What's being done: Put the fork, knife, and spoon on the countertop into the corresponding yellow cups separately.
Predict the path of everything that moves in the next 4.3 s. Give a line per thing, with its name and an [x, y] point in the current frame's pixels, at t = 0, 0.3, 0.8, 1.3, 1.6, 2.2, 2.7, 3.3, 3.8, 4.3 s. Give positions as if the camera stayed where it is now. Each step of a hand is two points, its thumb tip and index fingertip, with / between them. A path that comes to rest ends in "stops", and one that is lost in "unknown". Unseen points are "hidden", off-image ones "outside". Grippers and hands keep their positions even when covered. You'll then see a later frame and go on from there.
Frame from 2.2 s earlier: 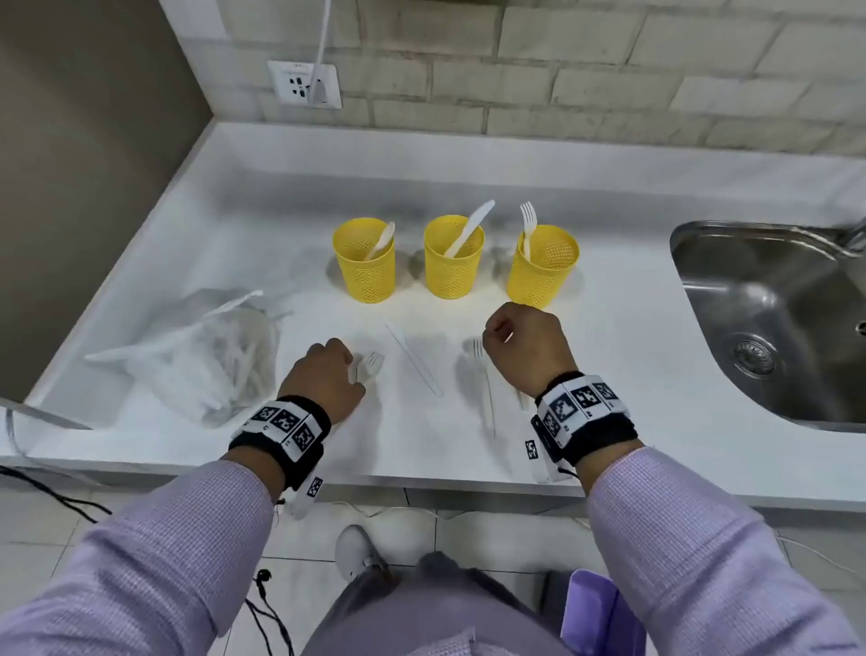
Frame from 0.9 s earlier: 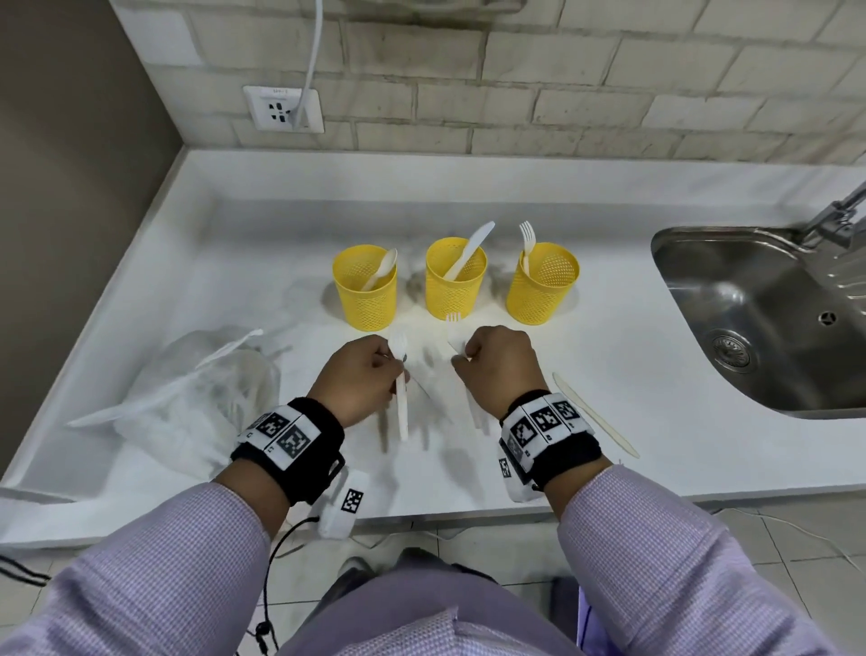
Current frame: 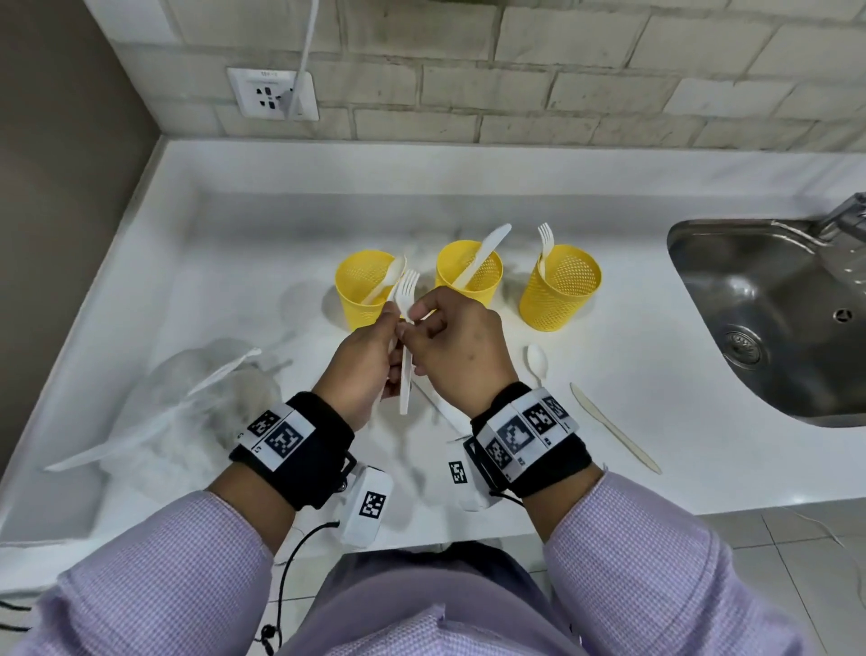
white plastic fork: [406, 345] [428, 332] [488, 337] [452, 357] [431, 372] [443, 351] [458, 347] [469, 351] [488, 344] [485, 341]
white plastic fork: [407, 331] [434, 326] [501, 333] [460, 355] [438, 372] [449, 351] [463, 347] [474, 350] [493, 344] [490, 341]
white plastic knife: [436, 406] [436, 406] [436, 406] [436, 406] [436, 406] [458, 385] [479, 366] [497, 374] [517, 370] [516, 366]
white plastic spoon: [537, 369] [537, 369] [537, 369] [537, 369] [537, 369] [534, 378] [531, 374] [576, 344] [596, 389] [575, 387]
left hand: [394, 303]/[419, 343] [418, 286]/[452, 310] [477, 292]/[508, 323] [468, 369]/[453, 387] [449, 394]/[414, 390] [448, 391]/[431, 377] [477, 380]/[464, 377] [486, 386]/[473, 378] [501, 373]/[492, 373] [502, 375]/[493, 369]
right hand: [407, 326]/[415, 321] [430, 310]/[434, 306] [490, 326]/[488, 325] [563, 344]/[552, 344] [542, 384]/[547, 376] [541, 389]/[537, 361] [529, 369]/[526, 349] [569, 345]/[585, 357] [594, 413]/[605, 404] [581, 410]/[592, 406]

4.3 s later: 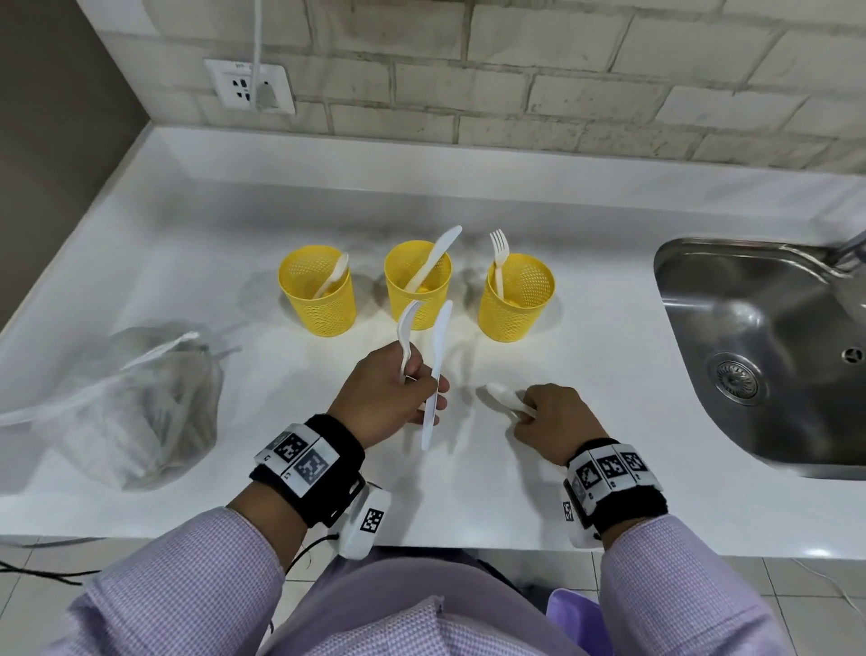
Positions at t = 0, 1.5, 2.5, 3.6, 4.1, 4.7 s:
white plastic fork: [405, 345] [411, 317] [559, 222] [537, 279] stops
white plastic fork: [406, 345] [412, 317] [561, 222] [540, 281] stops
white plastic knife: [434, 373] [442, 346] [430, 344] [422, 210] [395, 256] [395, 256]
white plastic spoon: [514, 402] [500, 254] [677, 180] [535, 292] [528, 302] [519, 301]
cream plastic knife: hidden [448, 320] [436, 327] [427, 214] [409, 262] [409, 262]
left hand: [424, 381]/[410, 374] [452, 346]/[417, 347] [441, 359]/[428, 312] [436, 229]/[419, 225] [428, 268]/[383, 210] [424, 307]/[429, 296]
right hand: [519, 427]/[526, 423] [461, 273]/[474, 260] [614, 180]/[608, 202] [532, 310]/[533, 293] [526, 315]/[524, 314] [517, 319]/[530, 329]

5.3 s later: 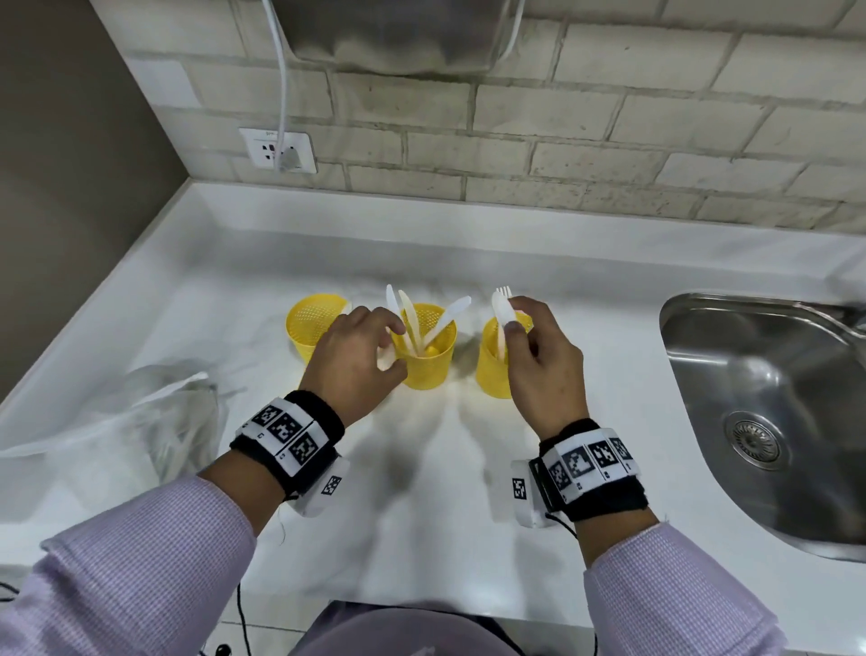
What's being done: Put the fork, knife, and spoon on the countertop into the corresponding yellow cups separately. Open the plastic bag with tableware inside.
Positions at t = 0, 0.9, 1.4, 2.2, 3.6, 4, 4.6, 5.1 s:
white plastic spoon: [503, 322] [329, 266] [332, 312] [338, 306] stops
translucent plastic bag of tableware: [142, 433] [142, 433] [142, 433] [142, 433] [142, 433] [145, 447] [204, 467] [337, 492]
left hand: [400, 369]/[400, 339] [321, 349]/[326, 334] [301, 350]/[310, 341] [317, 342]/[328, 342] [145, 374]/[133, 356] [126, 403]/[116, 382] [192, 412]/[190, 390] [338, 437]/[341, 407]
right hand: [514, 324]/[506, 307] [320, 253]/[322, 273] [314, 300]/[324, 312] [411, 359]/[402, 347] [259, 395]/[257, 367] [175, 446]/[203, 390] [215, 462]/[245, 405] [353, 502]/[367, 443]

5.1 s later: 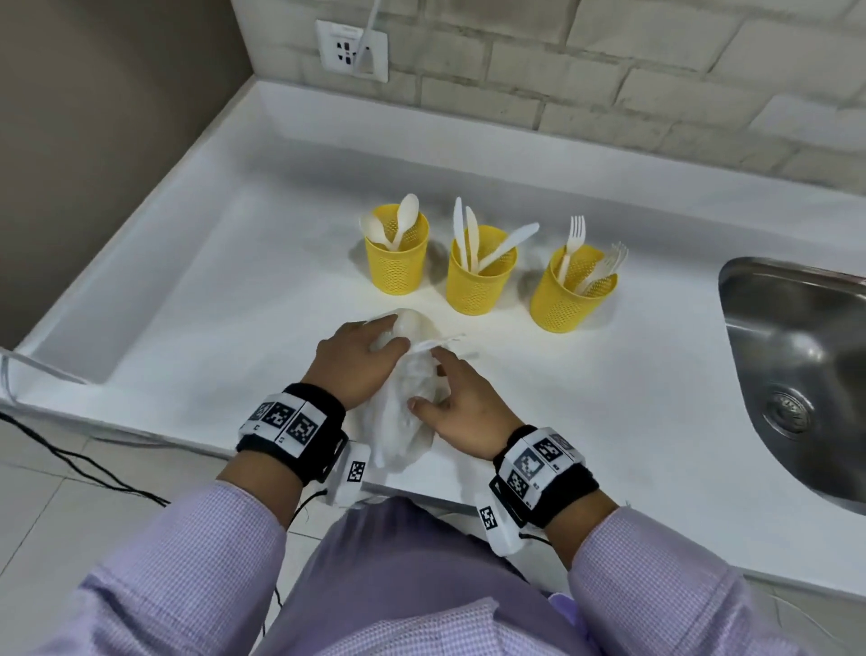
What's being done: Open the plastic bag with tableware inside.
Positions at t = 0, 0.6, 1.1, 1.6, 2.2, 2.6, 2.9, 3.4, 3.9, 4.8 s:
translucent plastic bag of tableware: [399, 390] [465, 389] [456, 390] [458, 400] [460, 392] [461, 396] [466, 391] [506, 368] [515, 375] [497, 382]
left hand: [406, 337]/[402, 315] [413, 355]/[406, 336] [426, 326]/[440, 298] [470, 353]/[470, 346] [455, 328]/[468, 298] [472, 312]/[474, 305] [460, 271]/[465, 272] [395, 253]/[408, 256] [437, 308]/[444, 337] [441, 320]/[438, 337]
right hand: [412, 401]/[425, 352] [515, 389]/[519, 364] [480, 374]/[499, 364] [470, 374]/[480, 371] [477, 384]/[491, 363] [481, 353]/[486, 358] [491, 372]/[502, 387] [612, 309]/[586, 318] [628, 277]/[605, 285] [549, 343]/[560, 365]

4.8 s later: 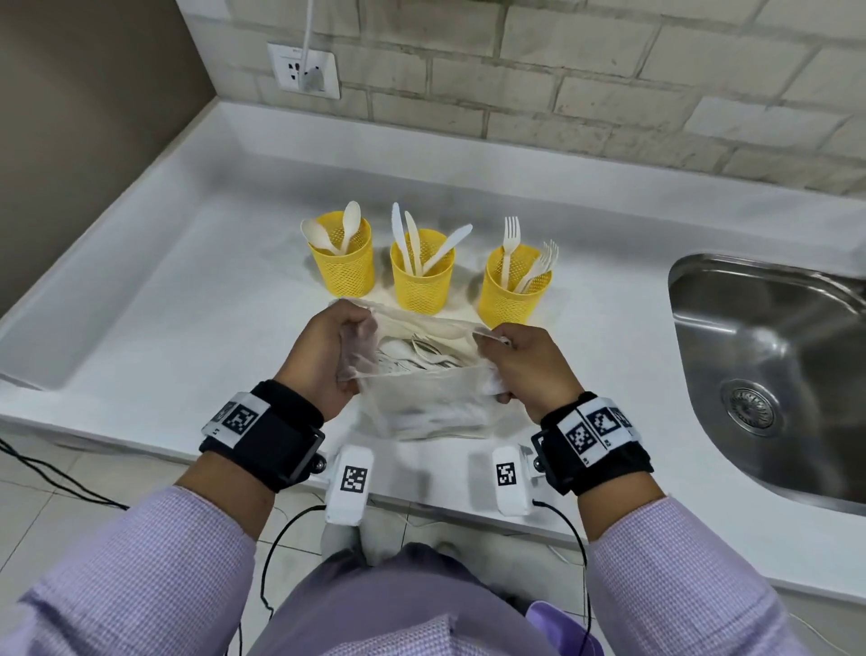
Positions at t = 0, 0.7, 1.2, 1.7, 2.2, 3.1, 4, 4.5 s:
left hand: [367, 317]/[359, 333] [327, 308]/[352, 316] [358, 312]/[318, 298] [346, 308]/[340, 335] [354, 304]/[355, 326] [359, 400]/[377, 356] [388, 370]/[357, 373] [401, 359]/[354, 362]
right hand: [477, 338]/[486, 359] [508, 345]/[509, 342] [493, 351]/[512, 333] [508, 359]/[507, 369] [512, 341]/[507, 347] [504, 384]/[500, 385] [482, 352]/[500, 354] [486, 371]/[510, 377]

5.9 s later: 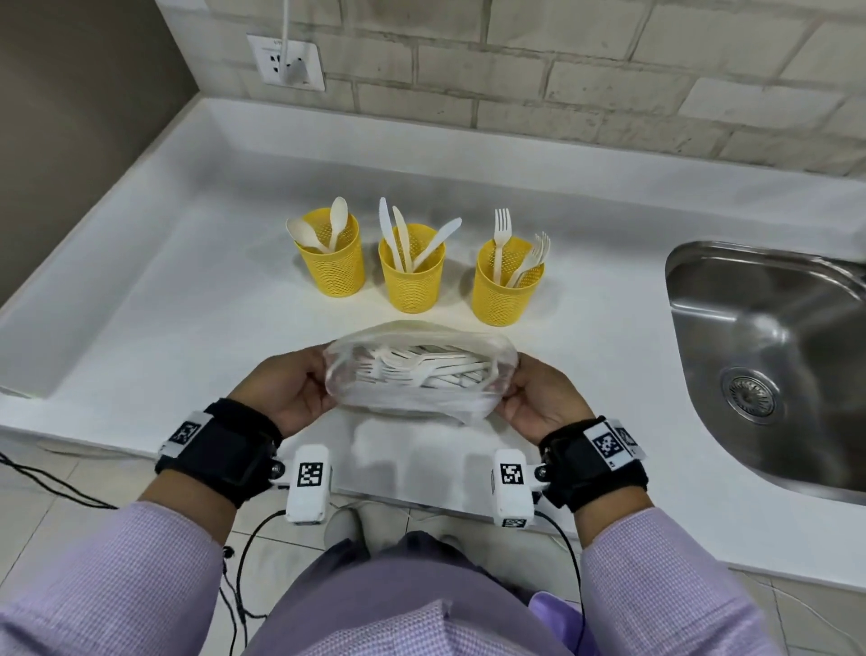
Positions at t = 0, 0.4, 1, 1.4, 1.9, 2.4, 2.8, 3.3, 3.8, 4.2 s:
left hand: [331, 375]/[357, 349] [363, 306]/[368, 333] [376, 392]/[344, 377] [333, 412]/[347, 377] [364, 330]/[358, 330] [357, 304]/[356, 323] [357, 307]/[355, 327] [336, 331]/[341, 355] [351, 380]/[323, 381] [316, 390]/[301, 380]
right hand: [494, 391]/[482, 357] [478, 317]/[481, 336] [468, 382]/[485, 387] [477, 399]/[480, 367] [456, 352]/[476, 336] [481, 328]/[477, 343] [485, 325]/[474, 345] [481, 342]/[474, 349] [468, 373]/[492, 378] [498, 420]/[493, 395]

